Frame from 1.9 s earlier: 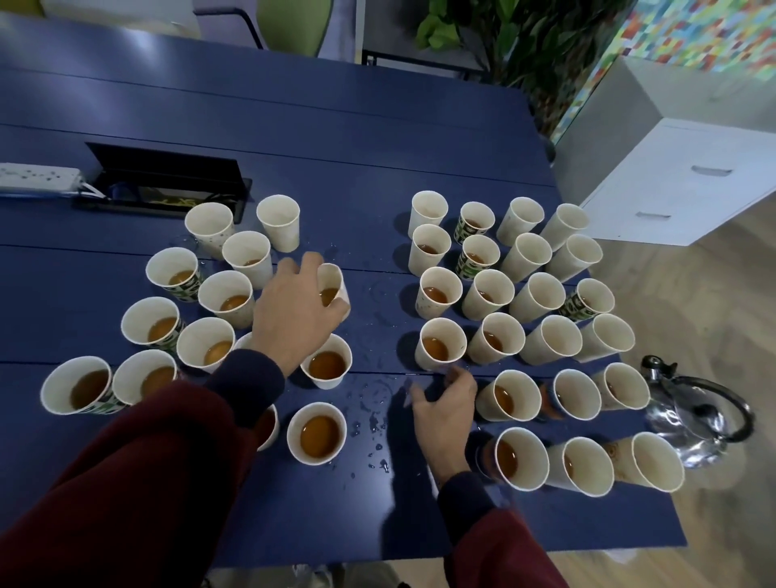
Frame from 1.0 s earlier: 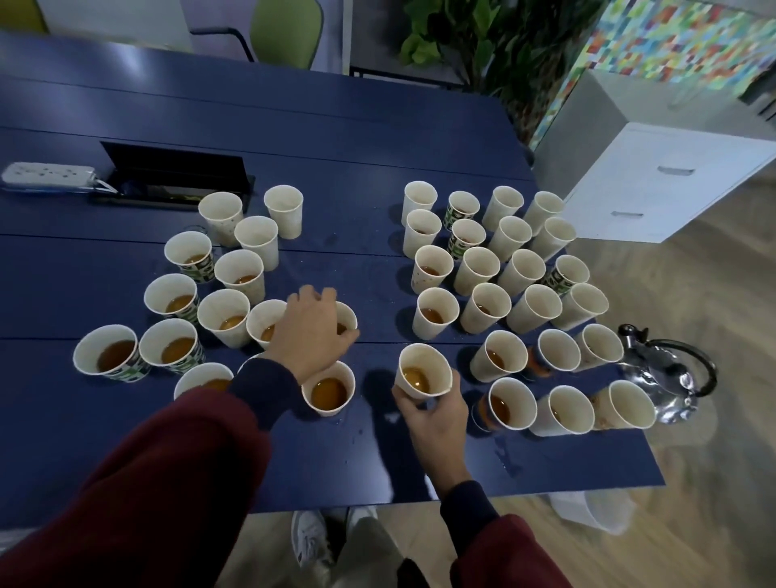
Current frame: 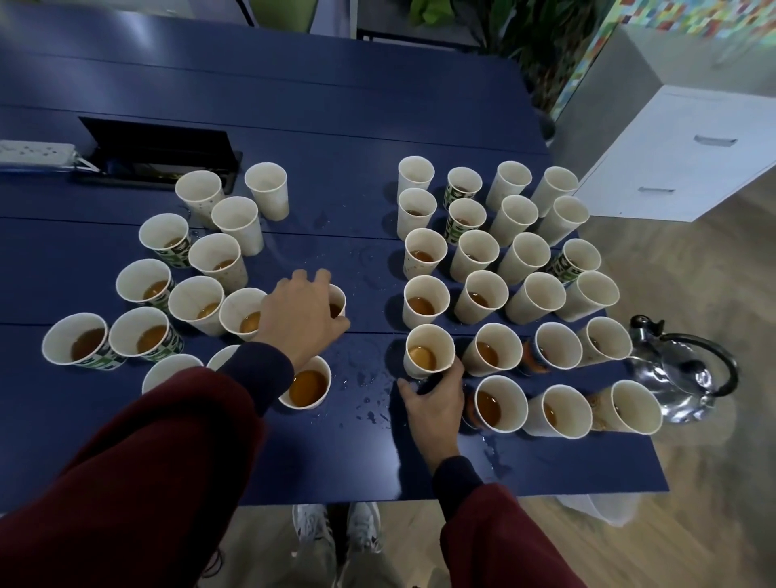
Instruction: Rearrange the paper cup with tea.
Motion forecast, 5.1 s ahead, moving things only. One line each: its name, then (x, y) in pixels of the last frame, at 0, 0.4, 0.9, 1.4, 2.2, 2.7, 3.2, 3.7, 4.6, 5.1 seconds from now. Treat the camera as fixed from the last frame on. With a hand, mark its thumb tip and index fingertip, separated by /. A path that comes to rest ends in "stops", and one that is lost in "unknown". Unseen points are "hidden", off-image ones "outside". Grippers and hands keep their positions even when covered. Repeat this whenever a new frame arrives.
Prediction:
white paper cup with tea: (333, 303) (364, 342) (401, 417) (425, 411) (431, 408) stops
white paper cup with tea: (306, 383) (306, 383) (306, 383) (316, 377) (314, 394) (296, 359) (300, 237) (334, 146) (361, 172) (360, 172)
white paper cup with tea: (267, 189) (267, 189) (267, 189) (267, 189) (267, 189) (267, 189) (267, 189) (267, 189) (283, 178) (313, 170)
left hand: (347, 313)/(323, 284) (380, 356)/(358, 320) (410, 419)/(371, 366) (329, 392)/(299, 347) (326, 411)/(314, 364) (303, 377)/(300, 332) (305, 255)/(298, 222) (297, 124)/(269, 112) (290, 193)/(279, 173) (324, 183)/(309, 166)
right hand: (398, 381)/(437, 355) (366, 422)/(404, 383) (377, 439)/(403, 404) (396, 433)/(429, 401) (402, 443)/(439, 408) (401, 438)/(419, 432) (262, 279)/(297, 234) (315, 168)/(338, 140) (343, 186)/(368, 173) (287, 215)/(314, 185)

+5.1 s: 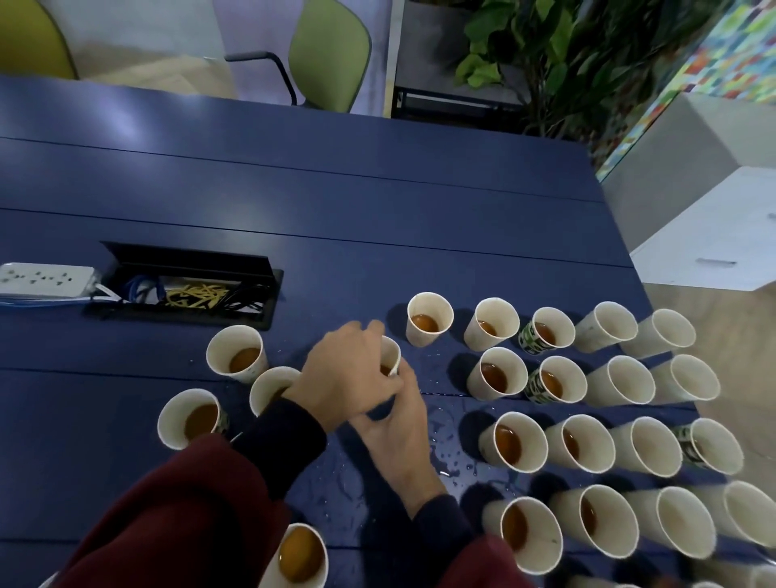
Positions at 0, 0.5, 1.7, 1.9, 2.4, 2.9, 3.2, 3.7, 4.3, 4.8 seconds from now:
white paper cup with tea: (386, 359) (429, 371) stops
white paper cup with tea: (275, 392) hidden (340, 394) (371, 429) (411, 460) (436, 448) stops
white paper cup with tea: (297, 558) (297, 558) (297, 558) (297, 558) (297, 558) (315, 560) (317, 559) (355, 522) (436, 526) (438, 524)
left hand: (397, 370)/(378, 344) (344, 403)/(308, 358) (352, 411)/(336, 368) (383, 444)/(370, 394) (389, 520)/(359, 436) outside/(318, 522) (316, 587)/(314, 519) (372, 550)/(353, 484) (311, 480)/(265, 425) (287, 472)/(260, 430)
right hand: (346, 403)/(380, 357) (402, 386)/(428, 372) (388, 439)/(424, 404) (340, 494)/(378, 423) (378, 482)/(408, 447) (407, 465)/(439, 443) (407, 465)/(444, 438) (360, 577)/(384, 522) (402, 547)/(440, 519) (405, 553)/(441, 522)

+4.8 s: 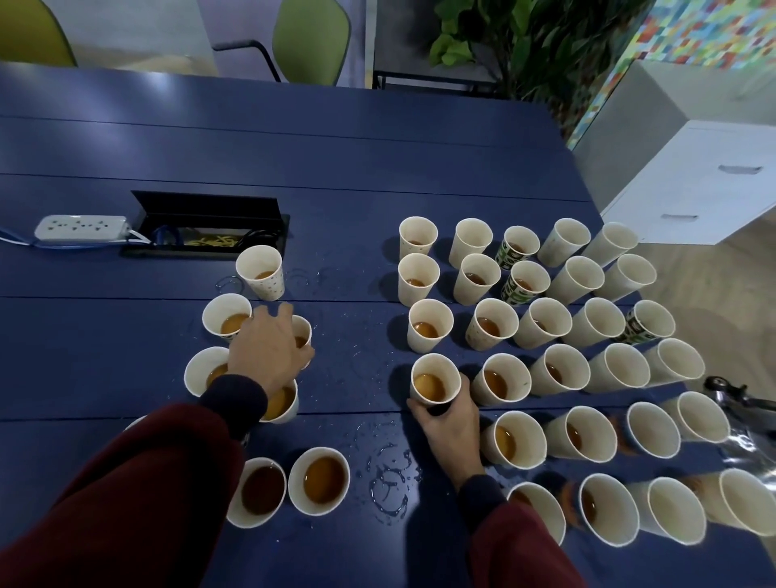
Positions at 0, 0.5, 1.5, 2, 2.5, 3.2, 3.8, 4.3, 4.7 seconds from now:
white paper cup with tea: (298, 332) (357, 335) (434, 451) (442, 449) (444, 456) (444, 456) (444, 456) (444, 456) hidden
white paper cup with tea: (319, 480) (319, 480) (336, 465) (349, 468) (424, 515) (456, 518) (474, 571) (474, 571) hidden
green patterned paper cup with tea: (257, 491) (257, 491) (257, 491) (257, 491) (257, 491) (266, 498) (272, 495) (315, 476) (284, 341)
left hand: (312, 341)/(287, 313) (369, 349)/(358, 303) (353, 500)/(338, 442) (362, 493)/(349, 446) (459, 557)/(427, 493) (289, 516)/(246, 478) (294, 513)/(253, 472) (335, 499)/(305, 436) (292, 358)/(285, 289)
right hand: (409, 404)/(436, 379) (395, 416)/(466, 365) (412, 464)/(438, 437) (414, 485)/(455, 441) (386, 548)/(405, 503) (428, 540)/(459, 501) (431, 568)/(495, 494) (292, 559)/(326, 446) (258, 381)/(285, 298)

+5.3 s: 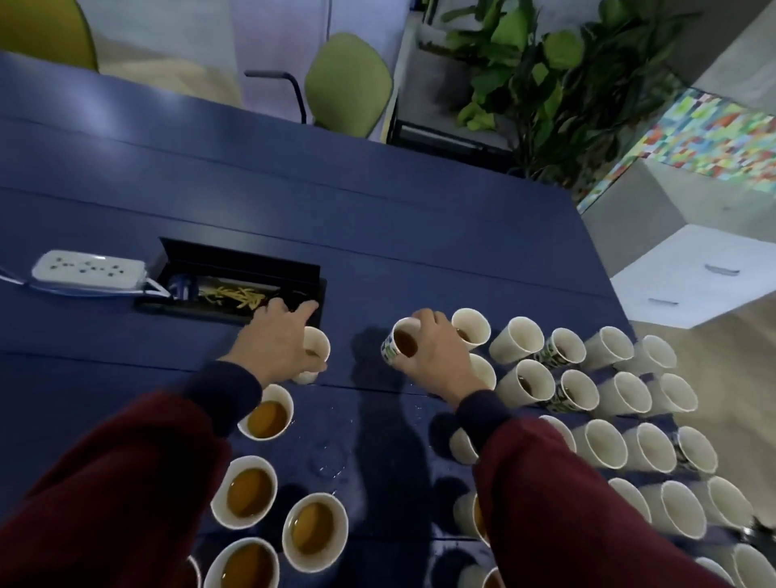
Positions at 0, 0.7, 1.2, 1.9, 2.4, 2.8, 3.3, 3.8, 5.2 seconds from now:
green patterned paper cup with tea: (404, 341) (398, 323) stops
white dotted paper cup with tea: (312, 353) (324, 345) (358, 351) (393, 367) stops
green patterned paper cup with tea: (267, 412) (267, 412) (274, 411) (285, 409) (293, 394) (347, 408) (396, 439) (388, 431) (394, 433)
white paper cup with tea: (315, 531) (315, 531) (315, 531) (315, 531) (315, 531) (315, 531) (331, 526) (331, 515) (391, 496)
green patterned paper cup with tea: (245, 491) (245, 491) (245, 491) (245, 491) (245, 491) (245, 491) (245, 491) (245, 491) (262, 483)
left hand: (326, 364)/(311, 304) (326, 359)/(320, 327) (367, 363)/(350, 312) (295, 429)/(284, 388) (306, 412)/(289, 373) (365, 425)/(344, 359) (359, 521)/(327, 463) (332, 547)/(325, 489) (295, 500)/(253, 438)
right hand: (386, 352)/(411, 327) (379, 335)/(417, 296) (325, 384)/(361, 309) (374, 372)/(400, 348) (355, 383)/(398, 337) (312, 451)/(335, 370) (378, 459)/(404, 417) (368, 449)/(395, 412) (367, 522)/(398, 483)

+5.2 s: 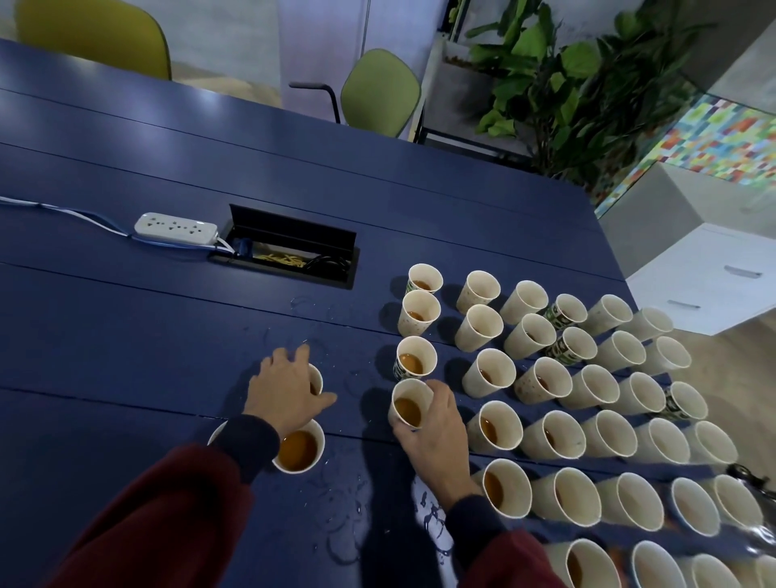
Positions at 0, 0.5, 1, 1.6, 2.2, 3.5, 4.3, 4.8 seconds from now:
green patterned paper cup with tea: (310, 381) (313, 377) (388, 433) (421, 483) (409, 490) (414, 510) (420, 479) (422, 483)
green patterned paper cup with tea: (298, 446) (298, 446) (298, 446) (303, 452) (318, 455) (426, 576) (423, 554) (428, 564)
left hand: (337, 391)/(304, 347) (326, 390)/(306, 359) (405, 456)/(394, 396) (321, 489)/(288, 431) (332, 474)/(293, 440) (398, 471)/(412, 491) (403, 477)/(406, 466) (403, 458)/(393, 455)
right hand: (392, 413)/(418, 388) (391, 428)/(438, 387) (355, 462)/(383, 398) (396, 501)/(432, 461) (385, 523)/(421, 475) outside/(432, 534) (394, 576)/(423, 522) (397, 582)/(439, 503)

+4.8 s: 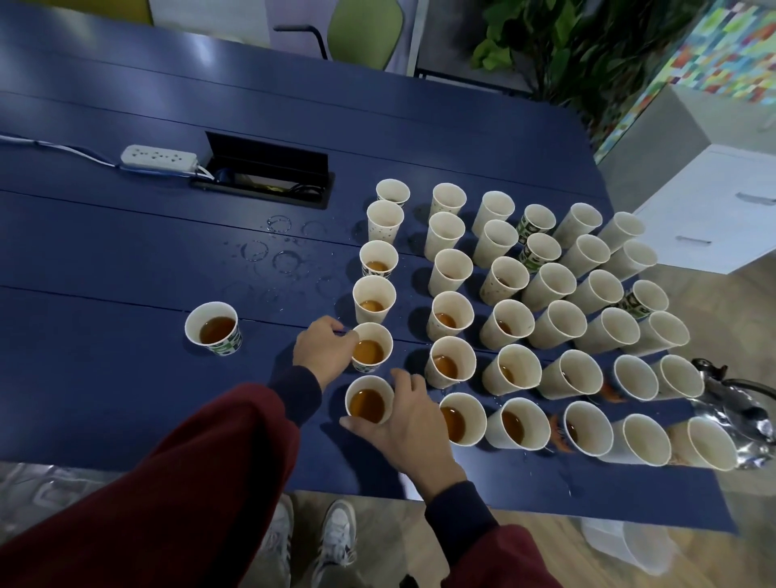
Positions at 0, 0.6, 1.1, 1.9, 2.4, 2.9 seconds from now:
green patterned paper cup with dark tea: (215, 329) (215, 329) (213, 332) (303, 194) (347, 200) (348, 195)
left hand: (355, 331)/(347, 330) (253, 284)/(252, 287) (195, 304)/(205, 316) (280, 184)/(300, 168) (332, 176)/(349, 177) (324, 177)/(335, 183)
right hand: (342, 417)/(388, 368) (301, 320)/(328, 300) (193, 353)/(215, 303) (283, 196)/(305, 174) (329, 201)/(356, 190) (329, 207)/(360, 197)

